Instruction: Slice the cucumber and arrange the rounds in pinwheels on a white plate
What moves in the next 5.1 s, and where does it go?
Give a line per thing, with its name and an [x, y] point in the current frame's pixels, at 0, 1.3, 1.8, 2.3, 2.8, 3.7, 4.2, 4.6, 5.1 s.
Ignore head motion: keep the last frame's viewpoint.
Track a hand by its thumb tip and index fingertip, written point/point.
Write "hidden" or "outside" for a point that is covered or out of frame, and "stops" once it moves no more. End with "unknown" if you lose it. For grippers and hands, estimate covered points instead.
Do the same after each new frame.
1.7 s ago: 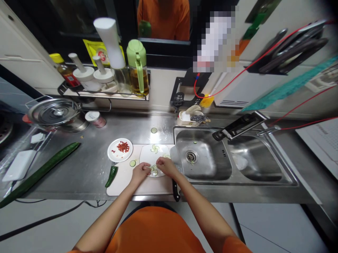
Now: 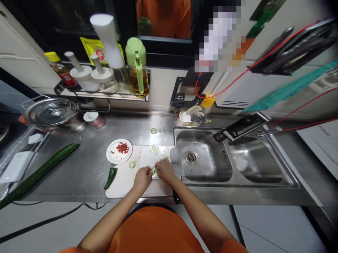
thin cucumber slice: [132, 164] [132, 164] [133, 164] [146, 164] [147, 165] [145, 161] stops
left hand: [150, 172]/[151, 174] [131, 166]/[130, 164] [134, 163]/[132, 164] [148, 164]/[145, 164] [147, 160]/[149, 164] [141, 160]/[141, 160] [140, 161]/[140, 160] [142, 168]/[145, 163] [142, 169]/[145, 164]
right hand: [158, 168]/[157, 168] [158, 169]/[157, 169] [157, 168]/[155, 168] [150, 162]/[148, 162] [149, 163]/[148, 164] [150, 157]/[148, 159] [148, 157]/[148, 158] [151, 163]/[149, 162] [151, 165]/[147, 161]

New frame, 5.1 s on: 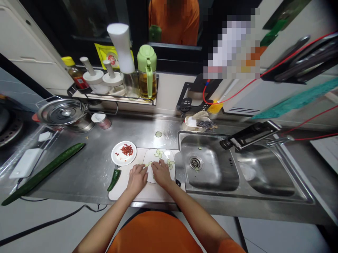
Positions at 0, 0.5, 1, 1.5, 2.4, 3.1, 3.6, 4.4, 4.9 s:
thin cucumber slice: [136, 168] [136, 168] [137, 168] [144, 169] [149, 169] [149, 163] stops
left hand: [146, 173]/[148, 168] [135, 169]/[136, 165] [134, 169]/[134, 167] [143, 168]/[143, 167] [149, 164]/[149, 168] [146, 162]/[147, 160] [145, 161]/[147, 159] [146, 161]/[148, 160] [138, 161]/[140, 160]

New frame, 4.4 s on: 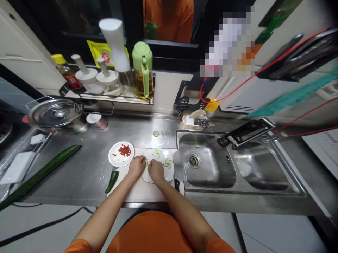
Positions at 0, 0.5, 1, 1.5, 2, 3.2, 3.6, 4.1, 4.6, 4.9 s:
small red chili piece: hidden hidden hidden [124, 158] [147, 165] stops
left hand: [144, 161]/[146, 160] [136, 161]/[138, 160] [125, 156]/[126, 159] [130, 159]/[131, 161] [146, 165]/[147, 166] [146, 166]/[146, 166] stops
right hand: [152, 164]/[151, 165] [155, 167]/[154, 168] [160, 175]/[158, 177] [160, 175]/[159, 177] [159, 174]/[158, 175] [152, 168]/[148, 166] stops

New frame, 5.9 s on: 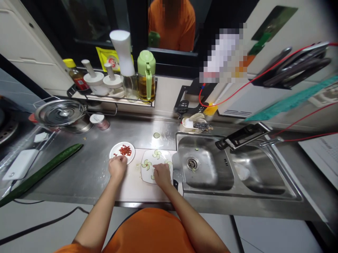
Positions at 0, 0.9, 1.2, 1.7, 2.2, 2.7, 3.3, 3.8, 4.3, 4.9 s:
small red chili piece: [121, 157] [158, 155] stops
small red chili piece: hidden hidden hidden hidden hidden hidden [119, 156] [150, 164] [166, 171] [168, 164]
left hand: [124, 157]/[124, 158] [157, 154]/[157, 155] [157, 154]/[157, 156] [156, 155]/[157, 155] [155, 155]/[156, 156] [132, 155]/[133, 156] [121, 155]/[122, 156] [148, 163]/[149, 163] [165, 172]/[165, 172] [165, 165]/[166, 165]
right hand: [157, 169]/[153, 166] [161, 160]/[158, 156] [160, 159]/[158, 156] [160, 159]/[157, 156] [161, 159]/[158, 156] [163, 163]/[160, 160] [162, 166]/[159, 162] [168, 168]/[165, 166] [169, 172]/[167, 172] [171, 164]/[170, 165]

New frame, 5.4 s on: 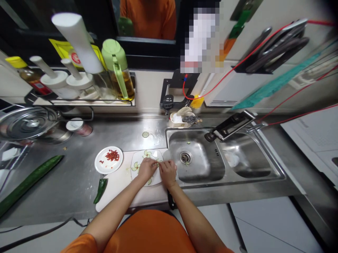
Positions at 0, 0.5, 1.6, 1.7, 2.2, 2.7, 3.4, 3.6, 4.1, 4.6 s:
small red chili piece: hidden hidden hidden hidden [101, 163] [131, 171] [148, 178] stops
left hand: [156, 164]/[157, 163] [156, 164]/[158, 164] [123, 166]/[124, 165] [113, 166]/[114, 166] [101, 163]/[101, 163] [129, 172]/[131, 171] [146, 179]/[147, 180] [146, 179]/[147, 180] stops
right hand: [160, 164]/[159, 165] [160, 165]/[159, 165] [158, 170]/[156, 169] [155, 171]/[153, 170] [151, 174]/[150, 174] [154, 174]/[153, 174] [150, 179]/[150, 179] stops

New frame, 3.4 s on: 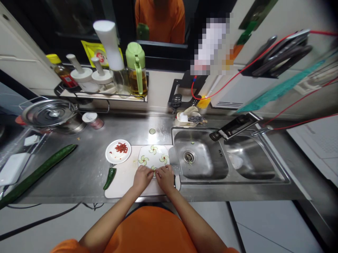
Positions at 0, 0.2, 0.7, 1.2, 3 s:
left hand: [152, 171]/[153, 173] [152, 171]/[153, 173] [152, 172]/[153, 171] [152, 171]/[153, 170] [145, 169]/[141, 169]
right hand: [156, 171]/[156, 172] [156, 172]/[155, 173] [156, 171]/[155, 172] [157, 171]/[156, 170] [171, 168]/[168, 165]

